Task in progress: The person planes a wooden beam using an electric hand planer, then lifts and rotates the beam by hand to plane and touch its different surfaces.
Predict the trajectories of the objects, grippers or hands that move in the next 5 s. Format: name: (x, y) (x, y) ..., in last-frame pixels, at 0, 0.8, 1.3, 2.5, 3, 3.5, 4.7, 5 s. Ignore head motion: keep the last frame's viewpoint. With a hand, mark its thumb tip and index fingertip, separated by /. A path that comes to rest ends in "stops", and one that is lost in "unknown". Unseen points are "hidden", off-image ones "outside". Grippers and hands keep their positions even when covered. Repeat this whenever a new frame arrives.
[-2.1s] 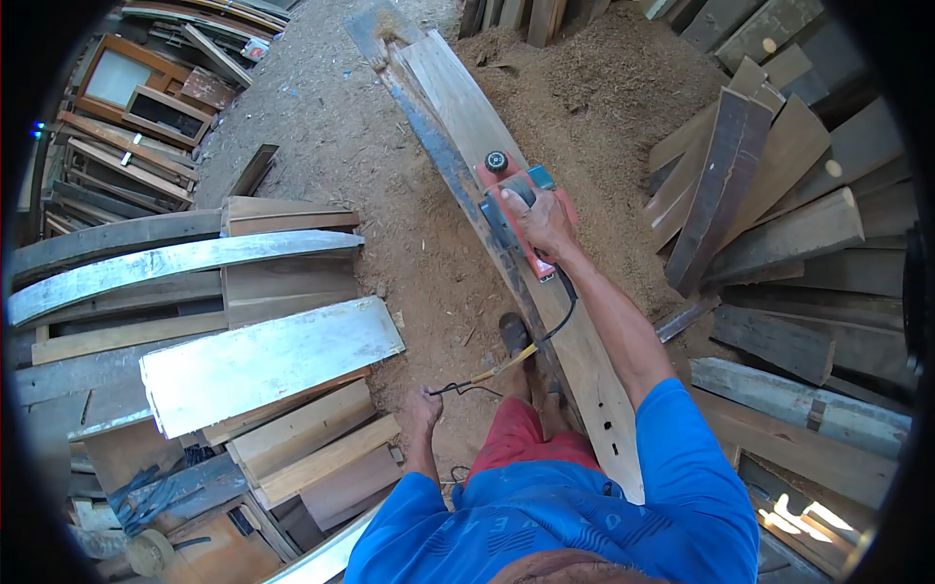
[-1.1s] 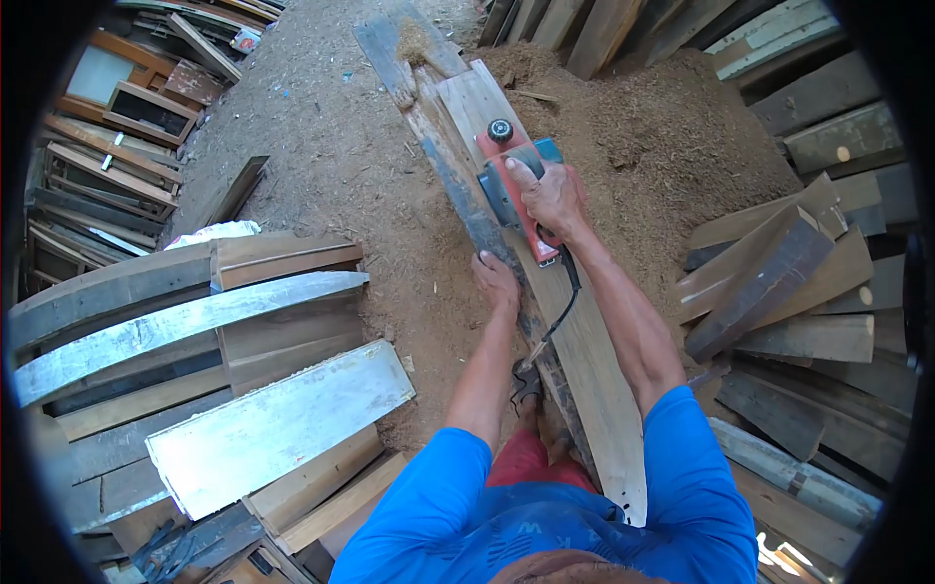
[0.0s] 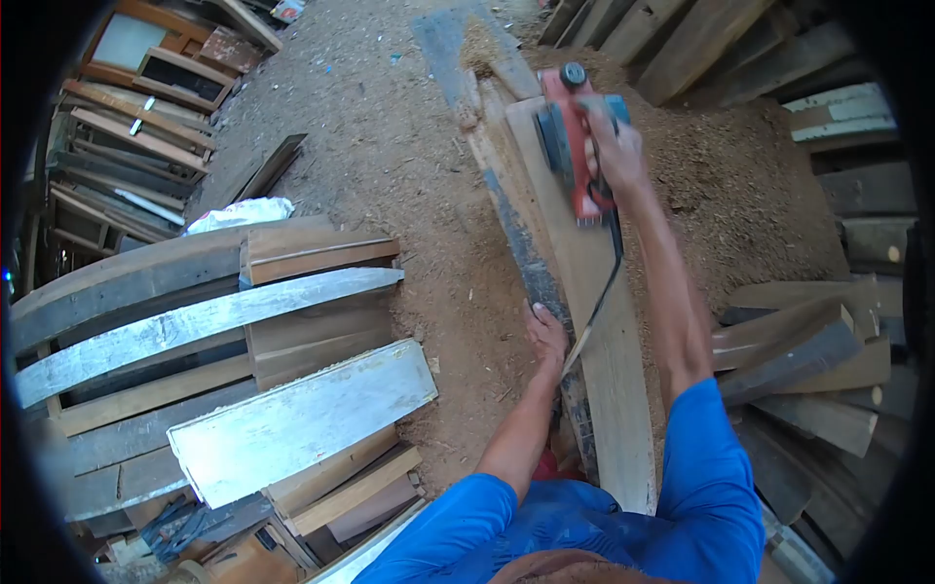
red and teal electric hand planer: (579, 143) (668, 536) (661, 583) outside outside outside outside outside
long pale wooden beam with mortise holes: (602, 314) (625, 438) (614, 498) (621, 575) (630, 572) outside outside outside
black power cord with yellow tape: (581, 343) (596, 581) outside outside outside outside outside outside
left hand: (539, 304)/(525, 300) (597, 489)/(653, 489) (586, 506)/(637, 504) (593, 579)/outside (606, 576)/(632, 583) outside outside outside
right hand: (593, 112)/(584, 136) (686, 544)/(676, 533) outside/(667, 582) outside outside outside outside outside

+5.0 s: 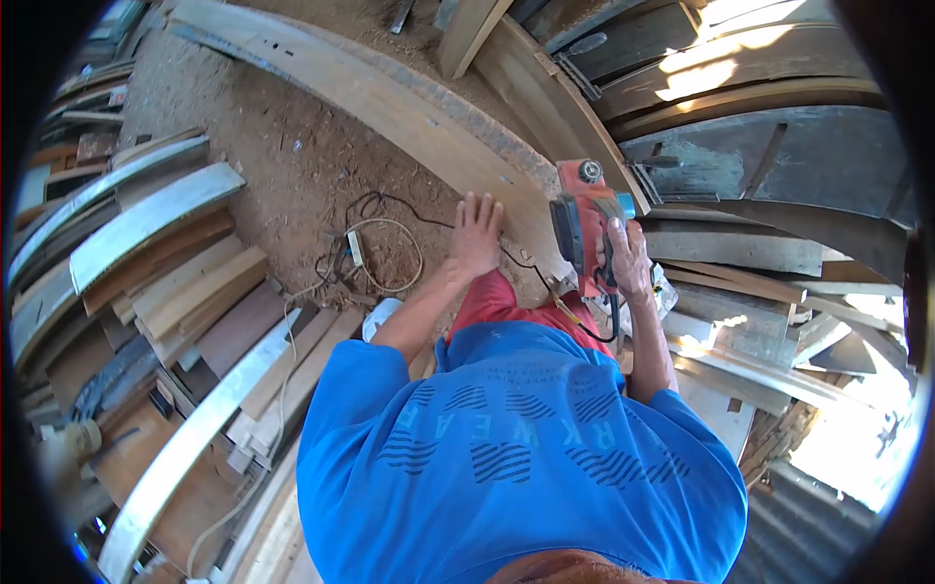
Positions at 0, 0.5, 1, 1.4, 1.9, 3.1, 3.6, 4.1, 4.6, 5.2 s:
red and teal electric hand planer: (587, 226) (582, 285) (551, 264) (501, 224) (447, 180) (343, 109) (312, 90) (293, 77) (262, 55) (237, 42)
long pale wooden beam with mortise holes: (387, 117) (317, 51) stops
black power cord with yellow tape: (564, 310) (593, 322) (599, 319) (573, 306) (527, 292) (457, 239) (426, 220) (401, 199) (366, 178) (337, 153)
left hand: (494, 240)/(499, 205) (560, 344)/(555, 326) (588, 329)/(589, 302) (564, 314)/(562, 305) (513, 306)/(508, 300) (440, 277)/(437, 274) (399, 276)/(398, 278) (377, 268)/(376, 270) (334, 240)/(335, 244) (299, 216)/(300, 221)
right hand: (614, 218)/(602, 229) (597, 295)/(601, 303) (568, 285)/(570, 282) (510, 236)/(521, 236) (449, 182)/(467, 186) (333, 98)/(360, 108) (300, 79)/(328, 87) (278, 65)/(303, 72) (246, 49)/(269, 50) (223, 38)/(244, 36)

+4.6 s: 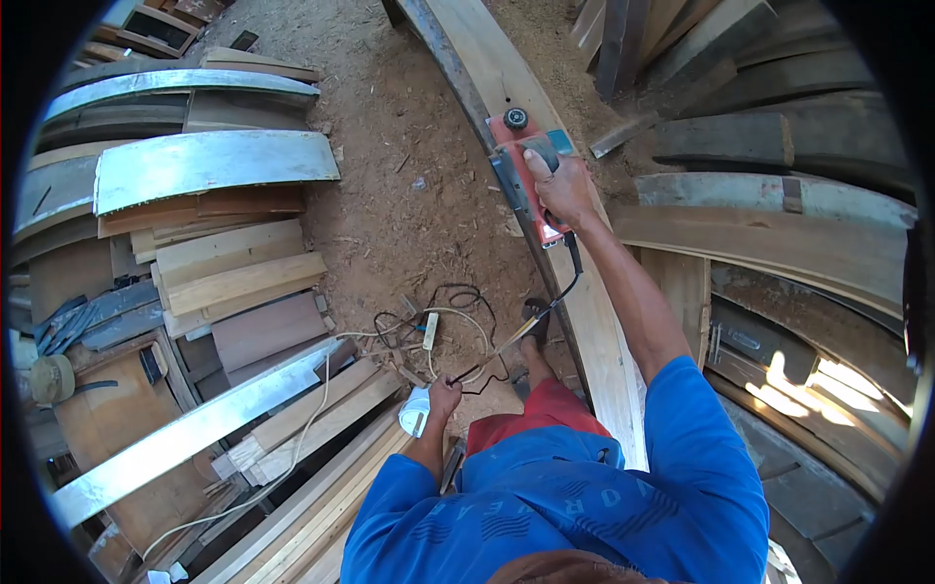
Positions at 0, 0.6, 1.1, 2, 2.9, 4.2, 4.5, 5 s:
red and teal electric hand planer: (532, 175) (502, 106) (473, 52) (437, 11) outside outside outside outside
black power cord with yellow tape: (514, 336) (498, 289) (482, 244) (462, 188) (417, 128) outside outside outside
left hand: (458, 382)/(453, 382) (429, 336)/(426, 337) (412, 282)/(410, 285) (395, 240)/(394, 243) (346, 164)/(345, 169) outside stops
right hand: (525, 154)/(534, 163) (492, 85)/(505, 94) (462, 34)/(479, 49) outside/(452, 12) outside outside outside outside

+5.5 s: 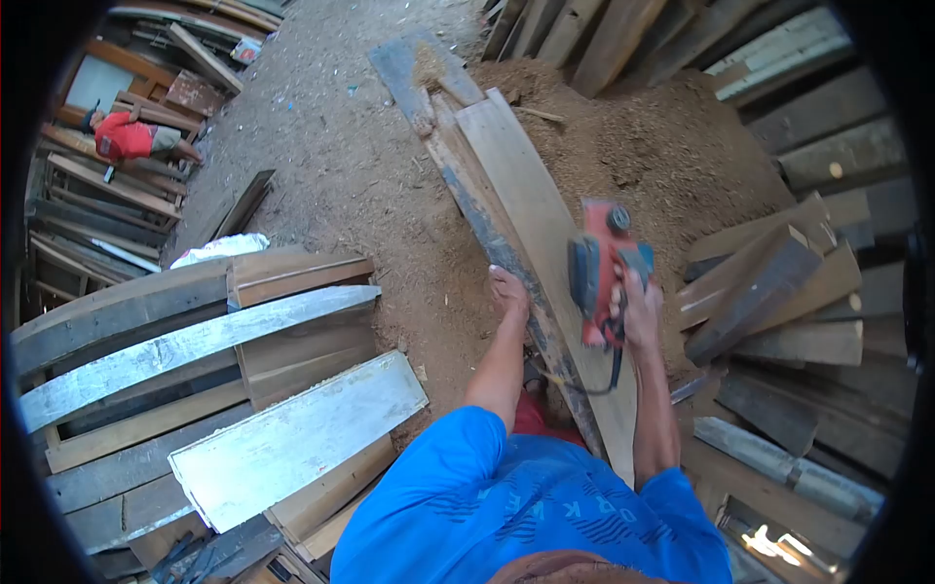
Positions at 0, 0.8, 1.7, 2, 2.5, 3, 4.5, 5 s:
red and teal electric hand planer: (605, 272) (655, 539) outside outside outside (618, 583) outside outside
long pale wooden beam with mortise holes: (562, 255) (627, 448) (644, 509) (643, 513) (658, 508) (674, 508) (676, 572) (678, 583)
black power cord with yellow tape: (562, 383) (591, 570) (569, 555) (568, 546) (574, 535) (585, 537) outside outside
left hand: (494, 264)/(496, 267) (636, 457)/(646, 425) (607, 479)/(650, 484) (602, 484)/(651, 488) (632, 484)/(659, 477) (656, 490)/(669, 479) (664, 573)/(676, 566) outside/(675, 583)
right hand: (631, 270)/(616, 272) (673, 549)/(665, 542) outside outside outside outside outside outside

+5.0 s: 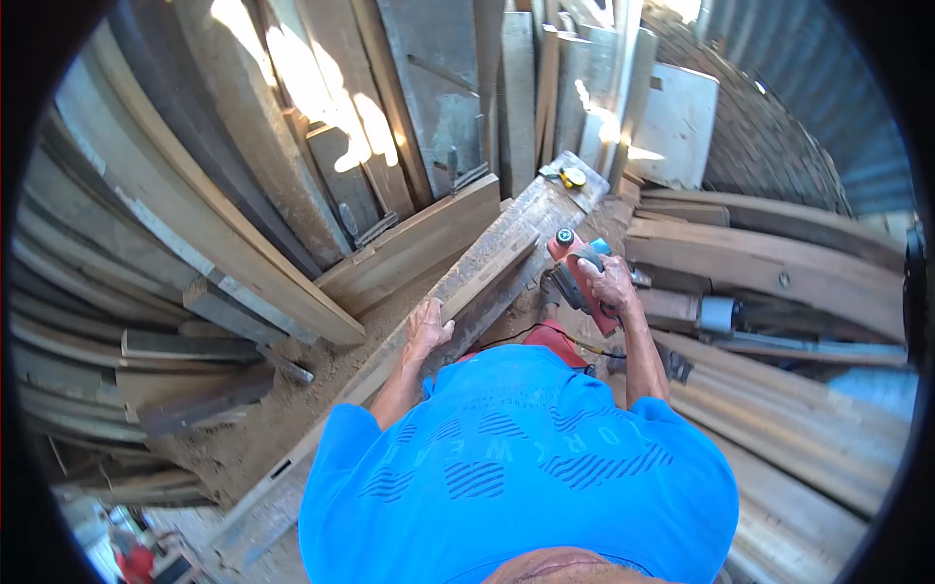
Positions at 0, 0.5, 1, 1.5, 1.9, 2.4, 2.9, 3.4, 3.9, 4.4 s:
red and teal electric hand planer: (581, 277) (554, 198) (555, 212) (569, 227) stops
long pale wooden beam with mortise holes: (383, 365) (386, 370) (368, 396) (382, 446) (378, 451) (377, 454) (404, 502) (511, 579) outside outside
black power cord with yellow tape: (581, 345) (590, 274) (547, 292) (484, 397) stops
left hand: (452, 324)/(439, 306) (468, 305)/(456, 291) (479, 295)/(477, 287) (524, 343)/(521, 338) (509, 351)/(482, 387) (489, 327)/(474, 347) (463, 422)/(445, 389) outside outside outside
right hand: (581, 262)/(589, 272) (546, 197)/(556, 206) (552, 201)/(546, 177) (569, 326)/(543, 308) (562, 325)/(538, 311) (553, 309)/(531, 299) (582, 351)/(550, 336) (731, 479)/(743, 501) (756, 526)/(770, 560) (749, 517)/(771, 551)

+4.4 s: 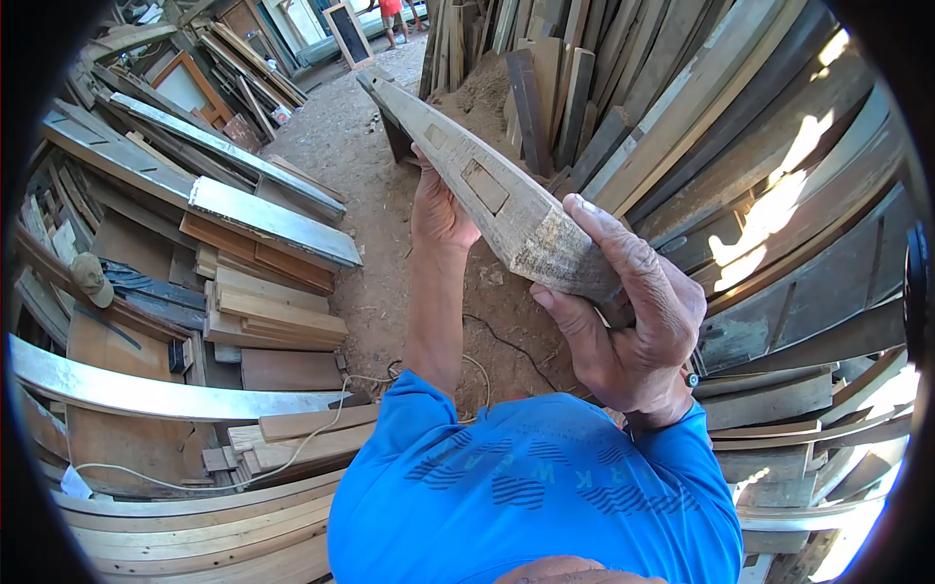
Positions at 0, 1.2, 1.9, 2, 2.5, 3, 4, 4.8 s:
red and teal electric hand planer: (682, 380) (682, 380) (683, 401) (684, 409) (705, 434) (698, 435) (691, 496) (650, 476)
long pale wooden beam with mortise holes: (460, 164) (539, 232) (567, 288) (570, 285) (575, 269) (591, 267) (597, 280) (607, 312)
black power cord with yellow tape: (519, 350) (519, 350) (618, 489) (618, 501) (608, 520) (600, 523) (579, 531) hidden
left hand: (417, 153)/(447, 137) (603, 316)/(610, 320) (584, 311)/(599, 320) (587, 309)/(602, 319) (598, 348)/(582, 362) (618, 372)/(656, 349) (617, 369)/(659, 351) (614, 369)/(638, 369)
right hand: (547, 294)/(585, 206) (667, 384)/(661, 383) (679, 409)/(681, 412) (681, 419)/(681, 421) (699, 449)/(699, 452) (689, 451)/(690, 452) (688, 503)/(692, 504) (636, 493)/(640, 493)

